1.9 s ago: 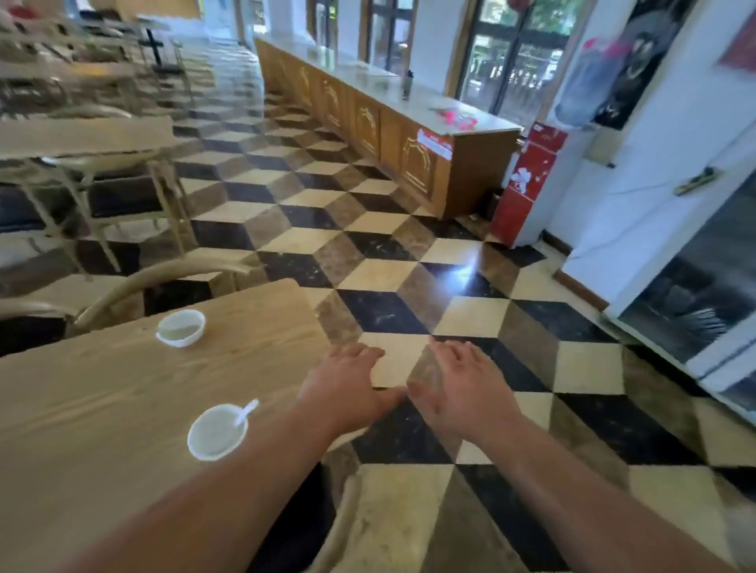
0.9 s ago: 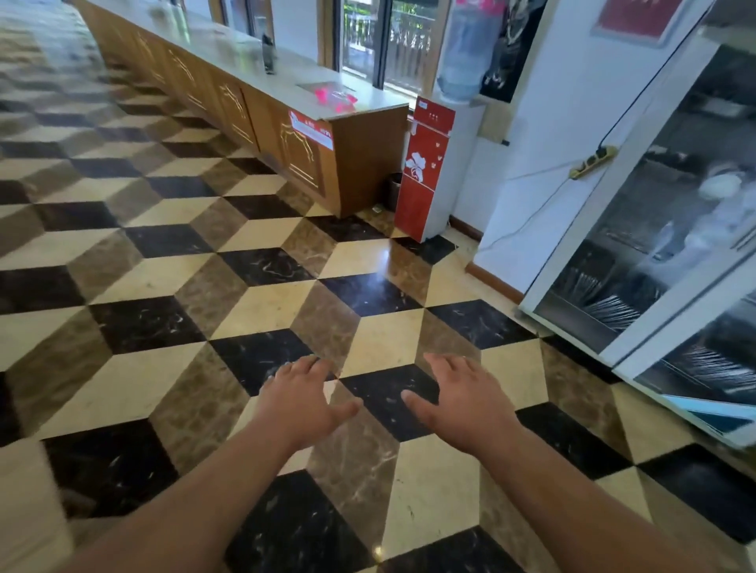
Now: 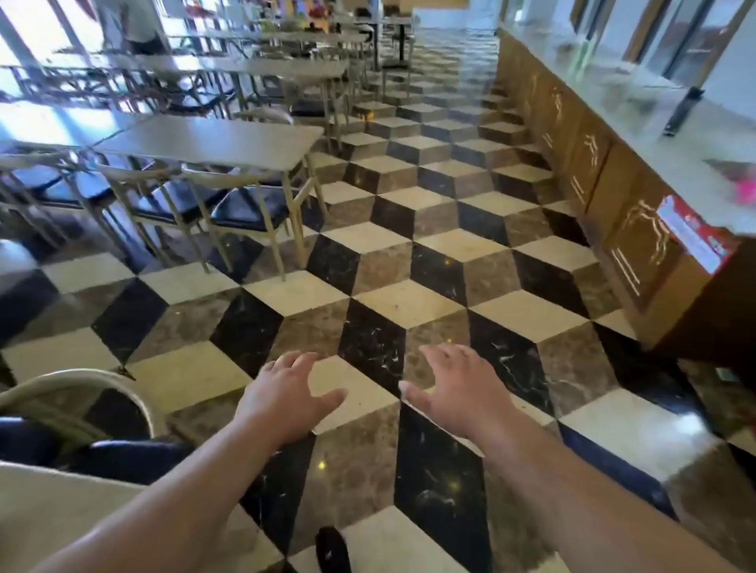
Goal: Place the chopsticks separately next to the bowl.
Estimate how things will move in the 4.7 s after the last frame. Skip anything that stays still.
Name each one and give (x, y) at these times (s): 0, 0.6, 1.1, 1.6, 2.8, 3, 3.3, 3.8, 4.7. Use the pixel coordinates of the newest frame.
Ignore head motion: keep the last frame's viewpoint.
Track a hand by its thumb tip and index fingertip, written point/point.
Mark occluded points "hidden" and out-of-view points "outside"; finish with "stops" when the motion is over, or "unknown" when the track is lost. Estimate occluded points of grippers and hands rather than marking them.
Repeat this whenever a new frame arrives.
left hand: (352, 385)/(324, 344) (247, 242)/(226, 230) (140, 195)/(109, 199) outside outside outside outside outside outside
right hand: (404, 378)/(425, 345) (286, 231)/(303, 223) (178, 177)/(184, 172) (23, 194)/(20, 189) outside outside outside outside outside

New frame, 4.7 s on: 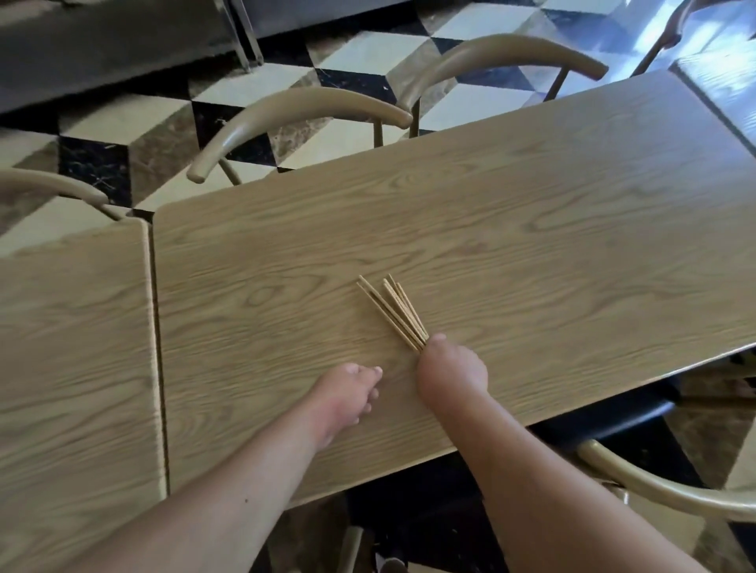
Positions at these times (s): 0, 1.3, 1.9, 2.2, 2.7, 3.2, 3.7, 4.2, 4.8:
bundle of wooden chopsticks: (411, 331) outside outside outside outside outside outside outside outside
pair of wooden chopsticks: hidden hidden hidden hidden hidden (47, 468) (4, 471) stops
left hand: (379, 365)/(380, 381) outside outside outside outside outside outside outside outside
right hand: (437, 357)/(433, 354) outside outside outside outside outside outside outside outside

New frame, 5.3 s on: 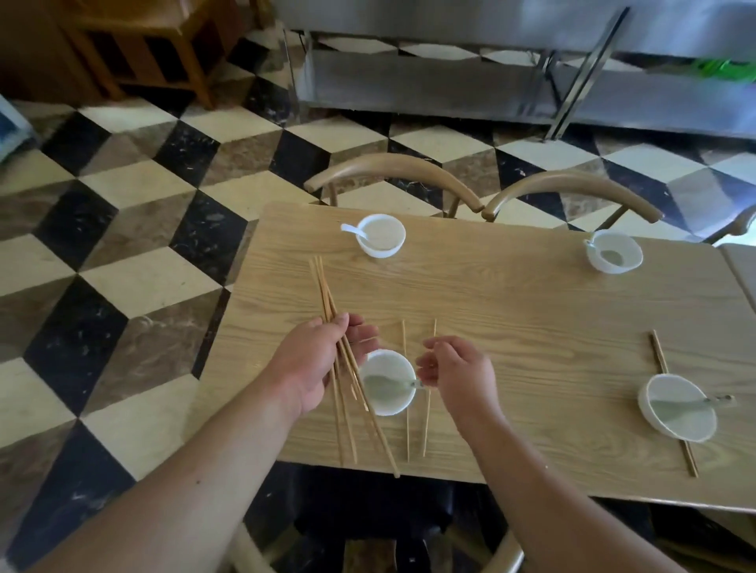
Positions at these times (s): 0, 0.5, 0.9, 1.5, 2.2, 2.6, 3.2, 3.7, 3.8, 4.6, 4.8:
bundle of wooden chopsticks: (344, 360) outside outside (43, 152) (134, 37) (237, 78) (356, 50) (383, 47) (367, 56) (385, 169) (401, 179)
wooden chopstick: hidden hidden hidden hidden hidden hidden hidden hidden hidden (325, 258) (342, 272)
wooden chopstick: hidden hidden hidden hidden hidden hidden hidden hidden hidden (321, 239) (329, 257)
left hand: (342, 317)/(361, 323) outside outside (49, 136)/(45, 153) (138, 19)/(135, 39) (241, 64)/(233, 77) (362, 48)/(353, 55) (392, 43)/(382, 51) (374, 52)/(363, 57) (386, 177)/(376, 176) (403, 186)/(392, 185)
right hand: (436, 352)/(421, 350) outside outside (35, 149)/(31, 170) (136, 40)/(125, 48) (237, 82)/(229, 87) (351, 51)/(342, 54) (384, 44)/(384, 47) (370, 56)/(372, 56) (329, 233)/(334, 226) (325, 236)/(331, 243)

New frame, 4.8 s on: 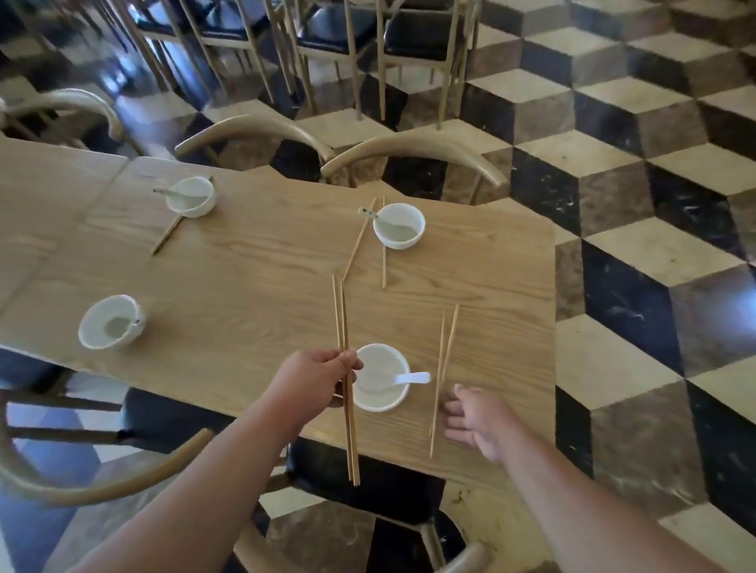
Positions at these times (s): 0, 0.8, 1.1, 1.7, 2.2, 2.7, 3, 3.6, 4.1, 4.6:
wooden chopstick: hidden (141, 360) (170, 346) (151, 330) (155, 328) (162, 326) (170, 326) stops
wooden chopstick: hidden (148, 361) (174, 346) (166, 332) (180, 326) (197, 328) (182, 336) (192, 336) (214, 330) (202, 335)
left hand: (349, 353)/(361, 370) (157, 339)/(161, 357) (141, 370)/(139, 376) (135, 367)/(136, 369) (140, 369)/(139, 369) (143, 369)/(146, 368) (148, 368)/(150, 368) (150, 368)/(147, 369) stops
right hand: (454, 390)/(445, 396) (128, 391)/(128, 400) (159, 366)/(157, 375) (158, 356)/(161, 359) (169, 353)/(177, 350) (189, 352)/(198, 345) (173, 358)/(178, 360) (182, 358)/(190, 355) (247, 322)/(243, 320) (224, 304)/(224, 308)

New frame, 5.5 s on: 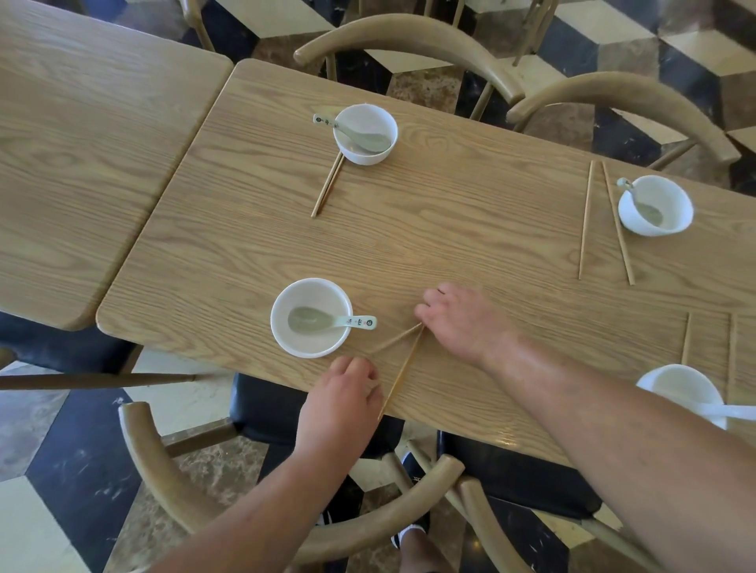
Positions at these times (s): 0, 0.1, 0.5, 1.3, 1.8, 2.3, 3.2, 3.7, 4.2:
wooden chopstick: (404, 369) (417, 363) (391, 386) (391, 331) (389, 332) (387, 328) (391, 327) stops
wooden chopstick: (408, 333) (409, 327) (431, 311) (407, 332) (392, 333) (394, 328) stops
left hand: (377, 379)/(373, 375) (390, 386)/(384, 380) (400, 379)/(396, 374) (383, 377)/(380, 373) (376, 379)/(382, 375) (373, 380)/(379, 377) (370, 378)/(376, 375) (371, 378)/(377, 376) (416, 399)/(418, 406)
right hand: (430, 311)/(423, 319) (455, 314)/(448, 320) (455, 355)/(458, 354) (401, 366)/(409, 369) (386, 378)/(386, 381) (387, 379)/(388, 386) (388, 388)/(386, 392) (388, 386)/(387, 392) (448, 400)/(446, 412)

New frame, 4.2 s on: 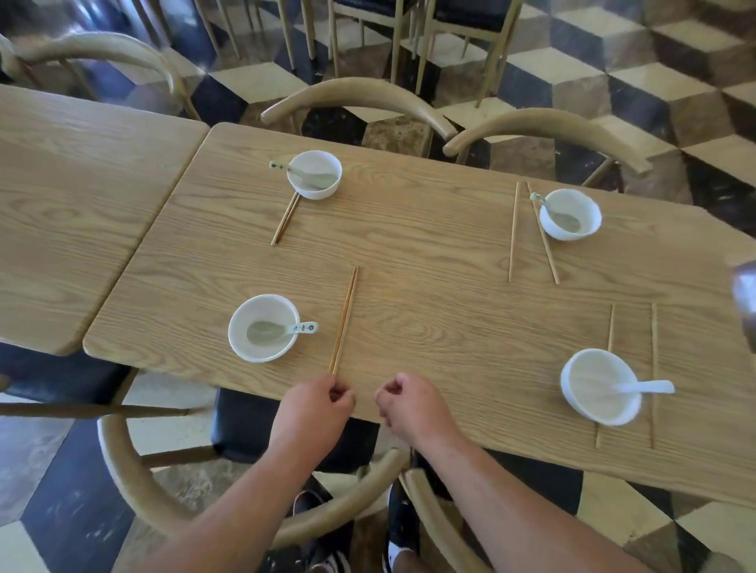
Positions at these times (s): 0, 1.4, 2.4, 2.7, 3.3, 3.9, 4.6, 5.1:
wooden chopstick: (605, 375) (612, 372) (621, 373) (614, 372) (615, 374) (613, 376) stops
wooden chopstick: (654, 373) (663, 375) (687, 375) (669, 393) (658, 385) (632, 378) (626, 376) (620, 375)
left hand: (350, 390)/(352, 396) (607, 436)/(603, 438) (612, 441)/(619, 444) (606, 441)/(603, 441) (608, 440)/(611, 445) (614, 437)/(616, 445) (618, 439)/(623, 450) (617, 442)/(622, 456)
right hand: (381, 390)/(380, 401) (662, 414)/(664, 414) outside/(741, 376) (731, 366)/(713, 367) (632, 426)/(645, 436) (626, 436)/(628, 439) (642, 446)/(631, 447) (631, 442)/(628, 442)

